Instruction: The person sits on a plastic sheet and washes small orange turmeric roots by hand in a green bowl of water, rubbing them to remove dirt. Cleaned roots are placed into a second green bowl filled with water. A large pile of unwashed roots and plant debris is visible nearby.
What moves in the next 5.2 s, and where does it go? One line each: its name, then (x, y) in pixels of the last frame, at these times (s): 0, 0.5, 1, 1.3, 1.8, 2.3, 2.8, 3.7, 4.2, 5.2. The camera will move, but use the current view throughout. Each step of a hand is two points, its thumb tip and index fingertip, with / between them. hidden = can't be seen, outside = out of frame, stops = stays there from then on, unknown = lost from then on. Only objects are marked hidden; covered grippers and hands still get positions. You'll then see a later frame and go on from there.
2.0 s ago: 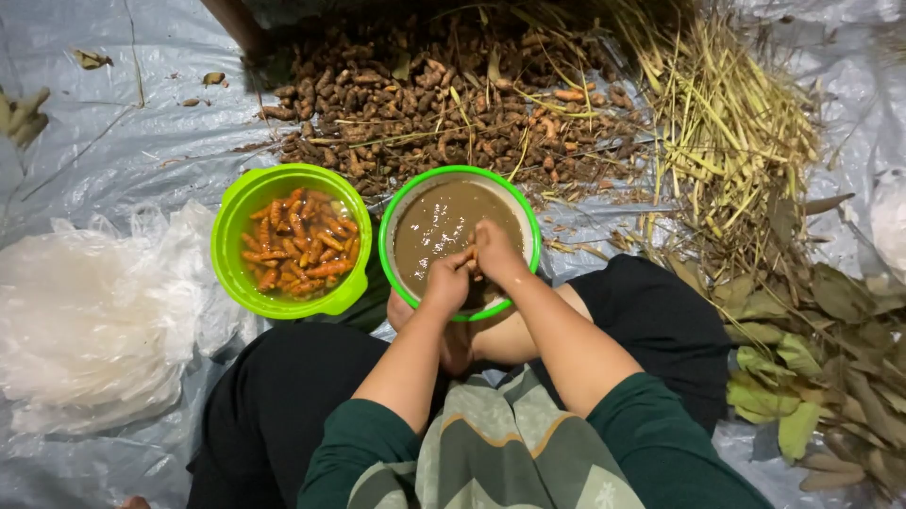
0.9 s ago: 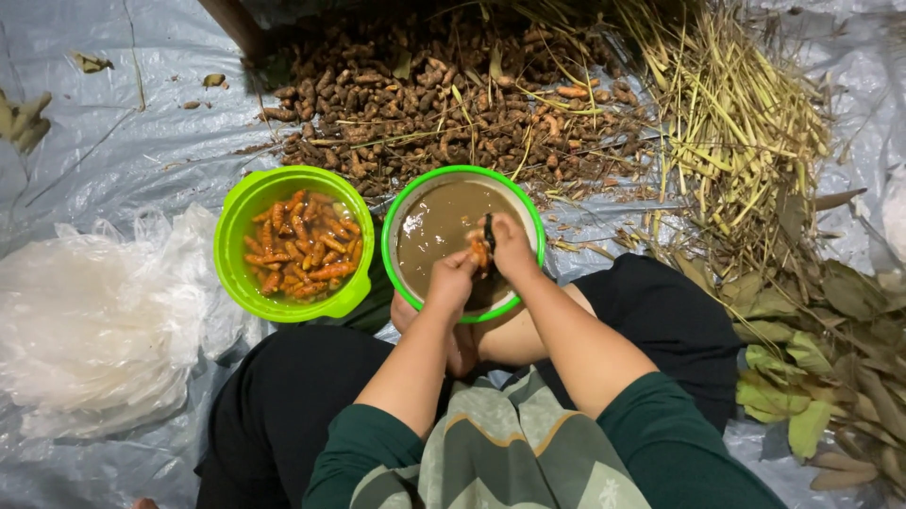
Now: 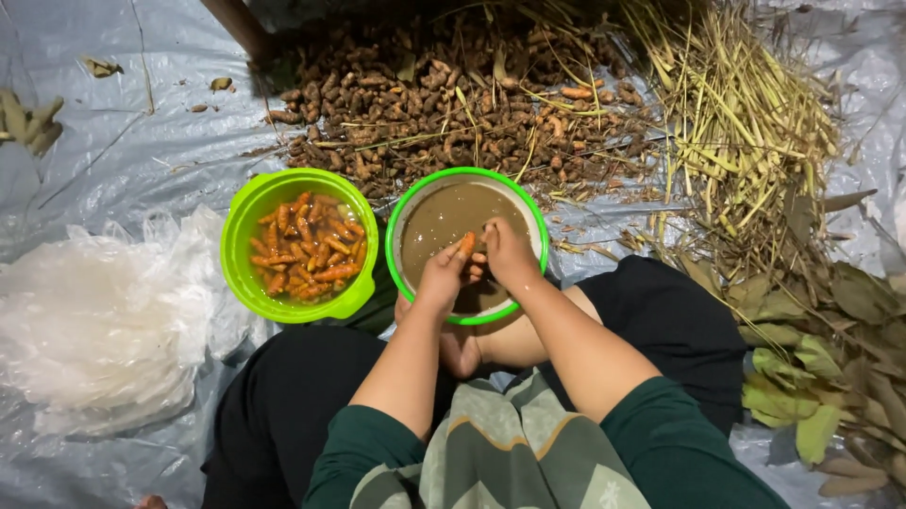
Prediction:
black scrubbing pad: (483, 240) (490, 243) (499, 246) (505, 249) (477, 280) (493, 244) (494, 268) (499, 250) (497, 274) (492, 254)
orange turmeric root: (467, 246) (472, 260) (314, 223) hidden hidden hidden hidden hidden hidden hidden
small slender turmeric root: hidden hidden hidden hidden (445, 238) (446, 258) (483, 259) (468, 245) (464, 247) (477, 262)
left hand: (468, 247)/(471, 239) (476, 257)/(482, 259) (331, 247)/(304, 231) (453, 233)/(443, 221) (450, 241)/(452, 234) (451, 266)/(443, 254) (490, 269)/(487, 257) (461, 249)/(461, 235) (464, 255)/(454, 229) (482, 260)/(475, 248)
right hand: (490, 227)/(487, 230) (481, 232)/(477, 240) (499, 221)/(490, 234) (510, 247)/(503, 219) (492, 284)/(495, 282) (492, 249)/(491, 233) (498, 238)/(482, 233) (492, 250)/(496, 235) (493, 272)/(493, 258) (480, 251)/(478, 238)

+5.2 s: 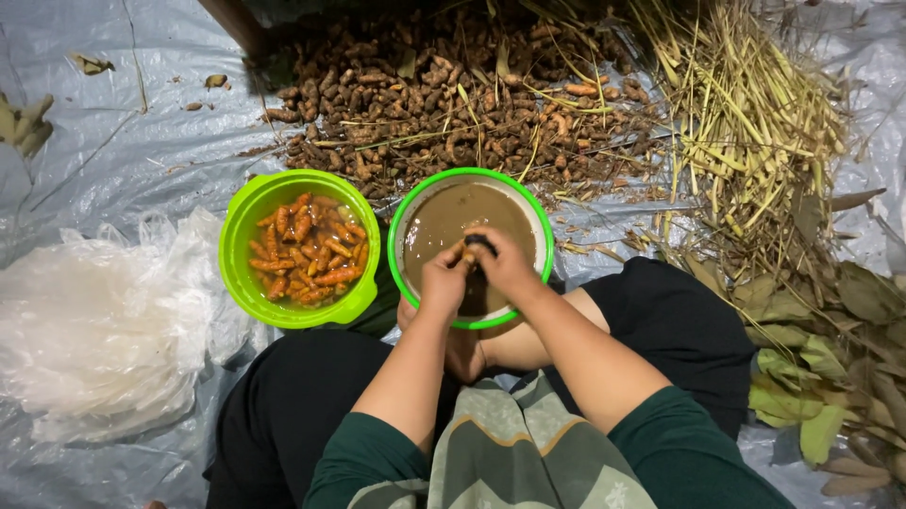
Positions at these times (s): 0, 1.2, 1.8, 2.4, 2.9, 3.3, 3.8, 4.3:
small slender turmeric root: (467, 254) hidden (469, 248) (448, 239) (462, 244) (473, 248) (456, 243) (452, 253)
left hand: (473, 253)/(465, 240) (458, 253)/(466, 245) (467, 255)/(469, 244) (438, 238)/(440, 236) (463, 257)/(462, 256) (481, 261)/(477, 256) (462, 251)/(456, 241) (457, 252)/(464, 245)
right hand: (470, 243)/(467, 230) (468, 259)/(466, 249) (480, 226)/(485, 229) (480, 251)/(483, 243) (455, 256)/(461, 244) (476, 226)/(485, 220) (480, 249)/(487, 241) (456, 253)/(448, 242)

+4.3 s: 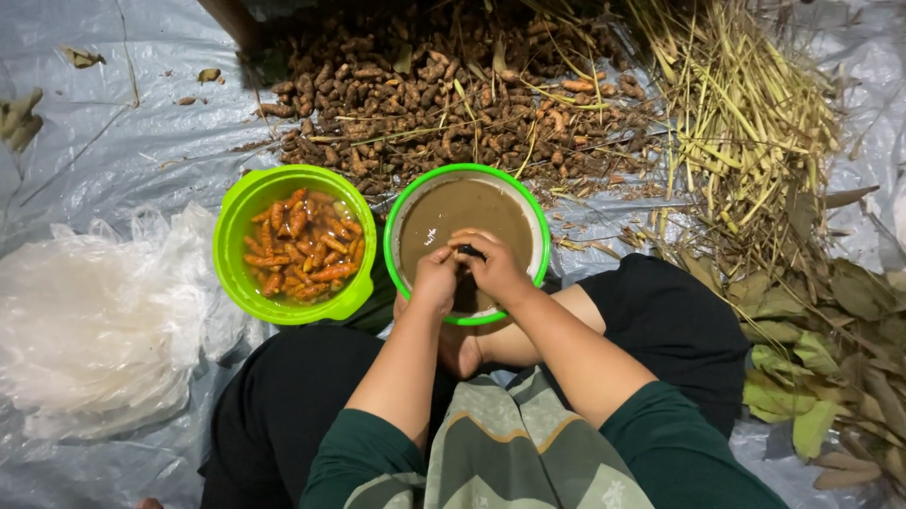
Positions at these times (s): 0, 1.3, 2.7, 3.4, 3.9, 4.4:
black scrubbing pad: (469, 252) (482, 241) (469, 233) (478, 238) (501, 221) (488, 227)
left hand: (458, 251)/(465, 244) (464, 247)/(463, 241) (467, 245)/(467, 238) (459, 244)/(456, 232) (463, 244)/(468, 241) (450, 245)/(441, 244)
right hand: (457, 251)/(450, 241) (479, 223)/(463, 218) (462, 233)/(470, 231) (470, 237)/(469, 217) (487, 212)/(489, 213) (480, 218)/(489, 236)

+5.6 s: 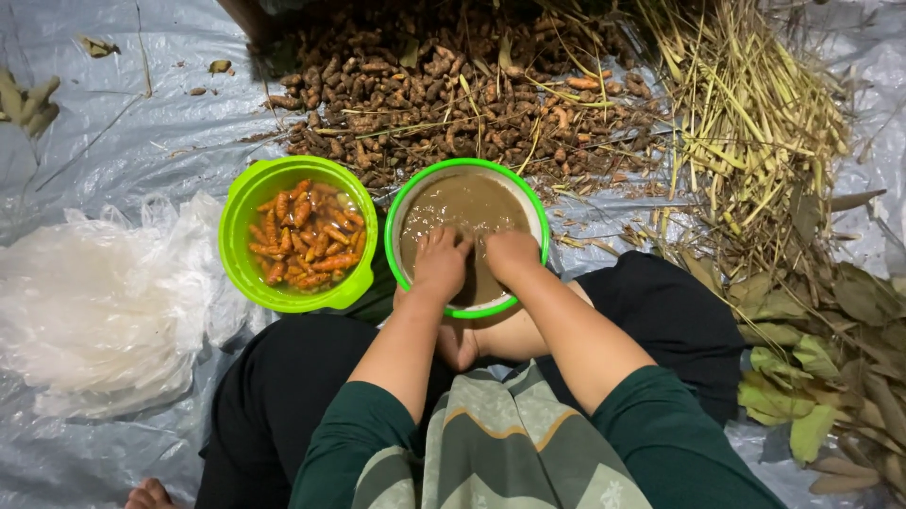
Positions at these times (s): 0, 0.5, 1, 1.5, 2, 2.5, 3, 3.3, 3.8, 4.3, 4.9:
black scrubbing pad: hidden (491, 235) (468, 244) (475, 231) (474, 233) (467, 244) (484, 227) (480, 246) (470, 250) (477, 243) (491, 231)
knobby turmeric root: hidden (471, 231) (460, 262) (454, 242) (462, 248) (460, 234) (472, 248) (463, 236) (458, 236) (461, 247) (476, 245)
left hand: (455, 257)/(470, 244) (466, 237)/(464, 225) (462, 263)/(469, 256) (452, 244)/(453, 231) (469, 246)/(472, 240) (459, 243)/(467, 237) (475, 251)/(476, 243) (458, 234)/(465, 225) (459, 242)/(460, 231) (463, 246)/(468, 239) (473, 244)/(476, 230)
right hand: (493, 248)/(493, 249) (503, 226)/(492, 208) (465, 249)/(461, 242) (474, 236)/(476, 225) (467, 230)/(470, 227) (450, 244)/(458, 236) (485, 215)/(484, 215) (489, 251)/(482, 242) (454, 250)/(458, 242) (463, 240)/(461, 235) (486, 229)/(492, 224)

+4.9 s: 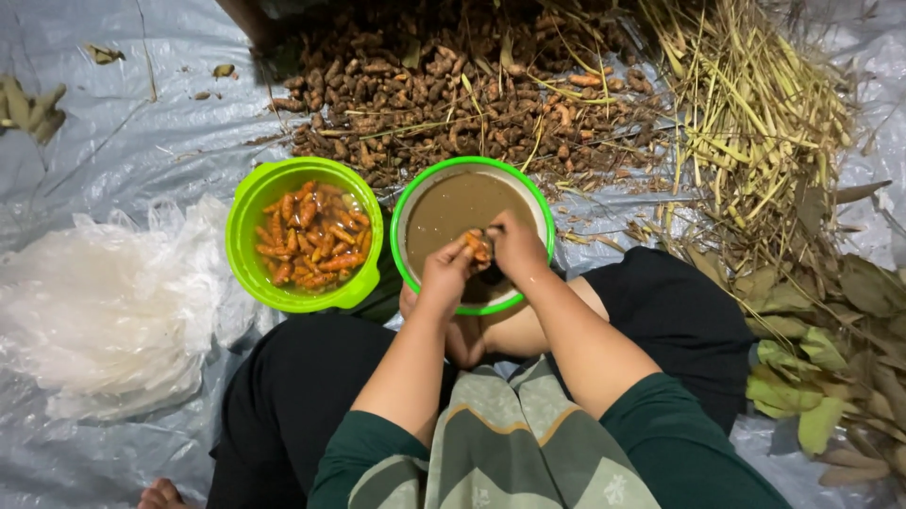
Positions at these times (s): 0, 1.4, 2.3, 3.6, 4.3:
black scrubbing pad: (493, 233) (466, 254) (490, 232) (492, 237) (483, 244)
knobby turmeric root: (477, 247) (460, 237) (473, 238) (365, 218) hidden
left hand: (474, 246)/(477, 232) (455, 239)/(457, 230) (481, 250)/(476, 234) (377, 217)/(373, 208) (465, 285)/(462, 271)
right hand: (487, 231)/(493, 226) (459, 250)/(461, 243) (488, 221)/(487, 221) (495, 222)/(490, 215) (482, 250)/(476, 243)

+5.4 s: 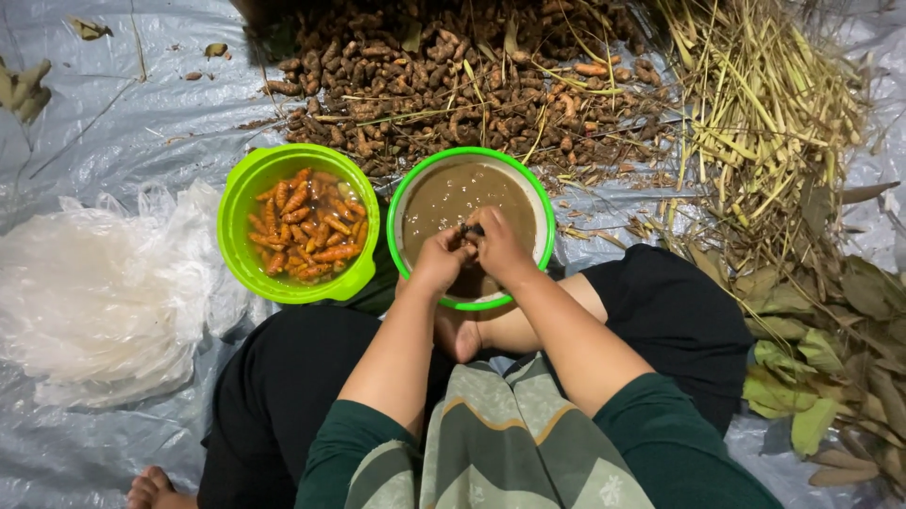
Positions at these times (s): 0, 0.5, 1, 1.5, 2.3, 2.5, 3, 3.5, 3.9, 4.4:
black scrubbing pad: (473, 230) (487, 219) (490, 242) (475, 233) (491, 220) (492, 240) (476, 237) (485, 221) (501, 212) (474, 226)
branched turmeric root: (464, 245) (474, 238) (452, 224) (461, 229) (468, 230) (465, 232) (466, 249) (468, 238) (474, 238) (465, 249)
left hand: (478, 250)/(473, 228) (481, 248)/(479, 231) (449, 231)/(443, 220) (459, 238)/(464, 214) (476, 232)/(469, 214) (462, 231)/(453, 217) (459, 236)/(466, 229) (468, 238)/(467, 228) (469, 239)/(469, 228) (464, 233)/(471, 225)
right hand: (479, 231)/(471, 227) (480, 217)/(485, 213) (489, 240)/(488, 226) (475, 237)/(464, 229) (482, 215)/(487, 214) (489, 228)/(493, 221) (472, 232)/(463, 232) (475, 217)/(475, 210) (498, 206)/(490, 205) (463, 229)/(461, 216)

